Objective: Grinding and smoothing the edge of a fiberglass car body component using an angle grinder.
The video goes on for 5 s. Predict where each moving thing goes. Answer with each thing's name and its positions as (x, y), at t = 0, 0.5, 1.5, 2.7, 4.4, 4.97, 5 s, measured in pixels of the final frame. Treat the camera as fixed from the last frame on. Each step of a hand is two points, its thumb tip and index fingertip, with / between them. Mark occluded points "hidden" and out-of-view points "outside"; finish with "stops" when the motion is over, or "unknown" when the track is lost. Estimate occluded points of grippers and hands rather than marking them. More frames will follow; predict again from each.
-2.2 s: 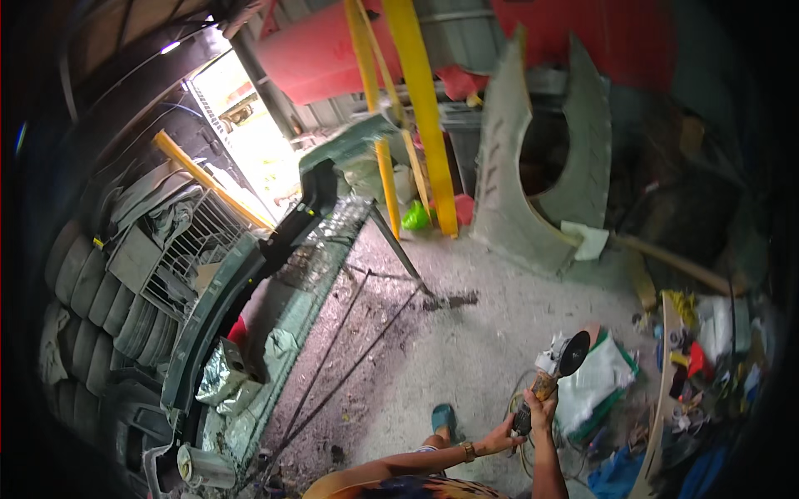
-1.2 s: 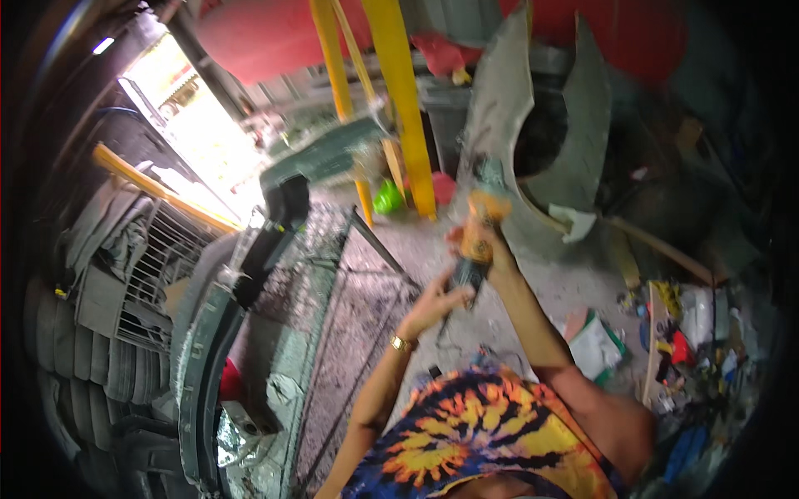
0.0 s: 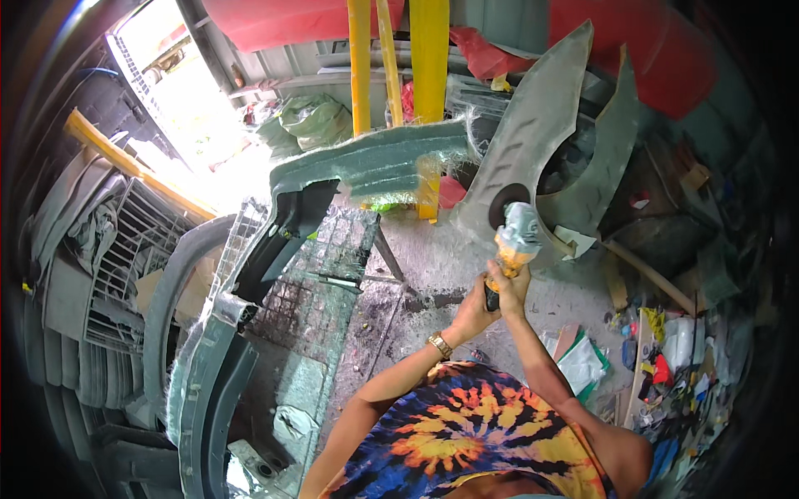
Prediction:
orange and black angle grinder: (512, 252) (466, 231) (459, 224) (466, 228) (459, 218) (454, 215) (453, 215)
left hand: (503, 312)/(487, 271) (494, 282)/(471, 244) (498, 265)/(487, 239) (507, 267)/(495, 242) (221, 321)/(193, 312) stops
right hand: (492, 263)/(504, 251) (455, 249)/(464, 229) (452, 239)/(472, 215) (463, 246)/(479, 213) (458, 236)/(473, 215) (454, 235)/(467, 210) (453, 235)/(467, 210)

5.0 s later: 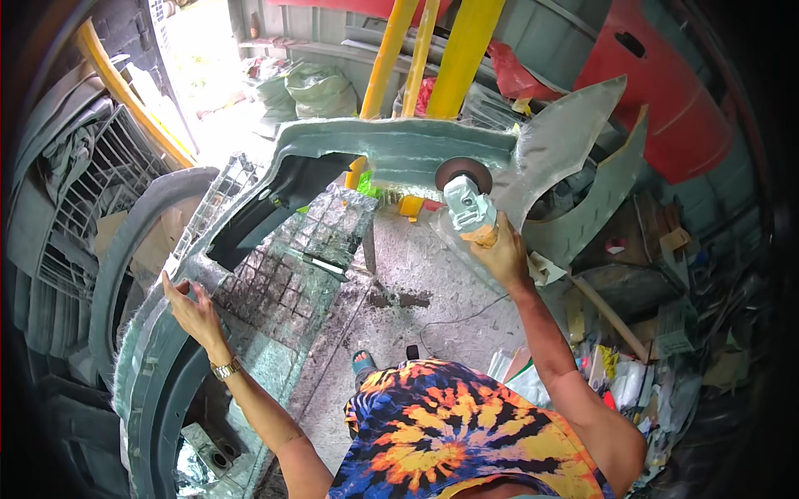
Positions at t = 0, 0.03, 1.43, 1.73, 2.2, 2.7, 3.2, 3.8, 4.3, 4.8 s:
orange and black angle grinder: (476, 221) (475, 221) (469, 212) (466, 211) (462, 210) (455, 209) (448, 206) (439, 207) (433, 204) (456, 221)
right hand: (471, 240)/(491, 219) (470, 240)/(490, 219) (476, 231)/(488, 207) (475, 230)/(486, 204) (471, 230)/(482, 201) (465, 228)/(476, 200) (462, 225)/(470, 197) (453, 225)/(462, 198) (450, 222)/(454, 191) (461, 247)/(479, 216)

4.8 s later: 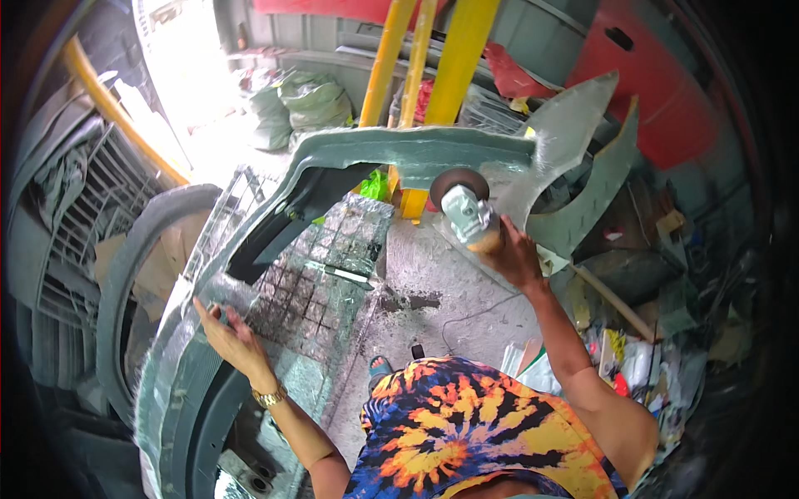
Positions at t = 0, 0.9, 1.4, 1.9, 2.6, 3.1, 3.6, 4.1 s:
orange and black angle grinder: (476, 227) (475, 248) (461, 268) (435, 275) (439, 260) (441, 254) (449, 253) (461, 250)
left hand: (228, 309)/(194, 297) (219, 310)/(188, 293) (219, 309)/(189, 292) (437, 345)/(423, 307) (299, 301)/(284, 292) (217, 302)/(192, 293) (210, 309)/(184, 286) (207, 308)/(182, 280)
right hand: (481, 251)/(496, 221) (470, 264)/(488, 250) (451, 285)/(465, 265) (427, 292)/(431, 266) (425, 273)/(432, 256) (429, 267)/(436, 252) (436, 266)/(444, 245) (450, 263)/(455, 239)

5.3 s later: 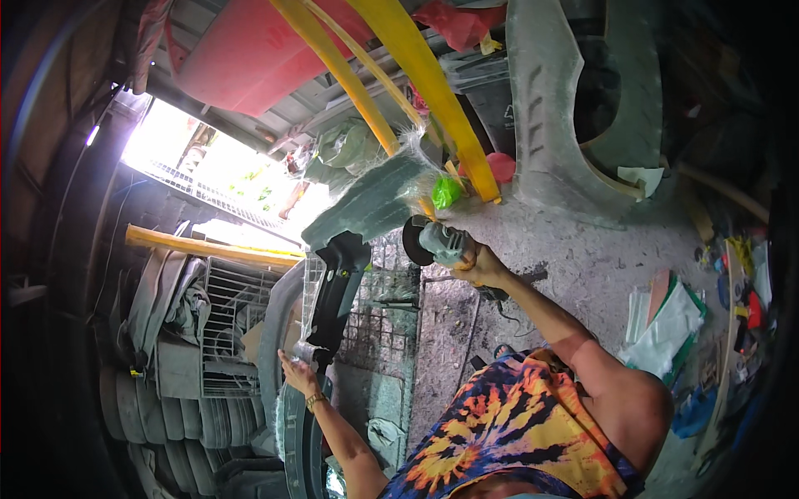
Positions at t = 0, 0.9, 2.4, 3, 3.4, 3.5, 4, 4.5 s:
orange and black angle grinder: (459, 254) (462, 249) (458, 240) (458, 239) (507, 252) (515, 250) (531, 262) (516, 268)
left hand: (299, 363)/(277, 349) (299, 362)/(280, 348) (300, 362)/(280, 348) (301, 362)/(280, 348) (303, 363)/(278, 348) (305, 361)/(278, 348) (308, 359)/(276, 354) (425, 343)/(407, 321)
right hand: (455, 276)/(453, 249) (454, 264)/(454, 245) (452, 255)/(450, 237) (453, 256)/(453, 241) (501, 265)/(500, 251) (509, 266)/(509, 252) (522, 275)/(524, 260) (503, 274)/(508, 259)

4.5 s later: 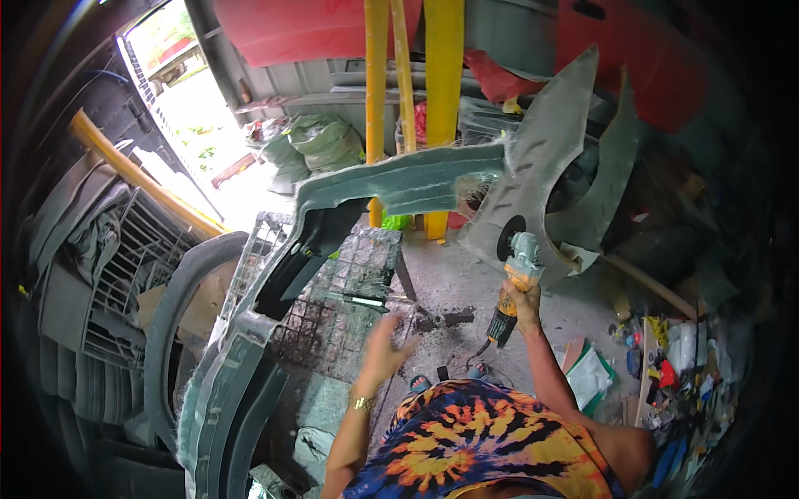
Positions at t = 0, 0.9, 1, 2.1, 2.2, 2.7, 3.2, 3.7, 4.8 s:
orange and black angle grinder: (516, 282) (501, 249) (496, 245) (483, 232) (482, 231) (483, 230) (487, 231) (504, 254) (493, 239)
left hand: (412, 343)/(395, 316) (419, 237)/(427, 239) (408, 222)/(417, 224) (406, 212)/(408, 225) (407, 211)/(409, 226) (409, 212)/(412, 224) (411, 214)/(413, 225) (438, 254)/(433, 251) (419, 219)/(429, 224)
right hand: (505, 285)/(507, 274) (486, 259)/(501, 244) (482, 254)/(500, 239) (479, 247)/(498, 223) (478, 247)/(497, 223) (479, 244)/(497, 222) (484, 247)/(502, 225) (491, 267)/(500, 245) (486, 237)/(485, 234)

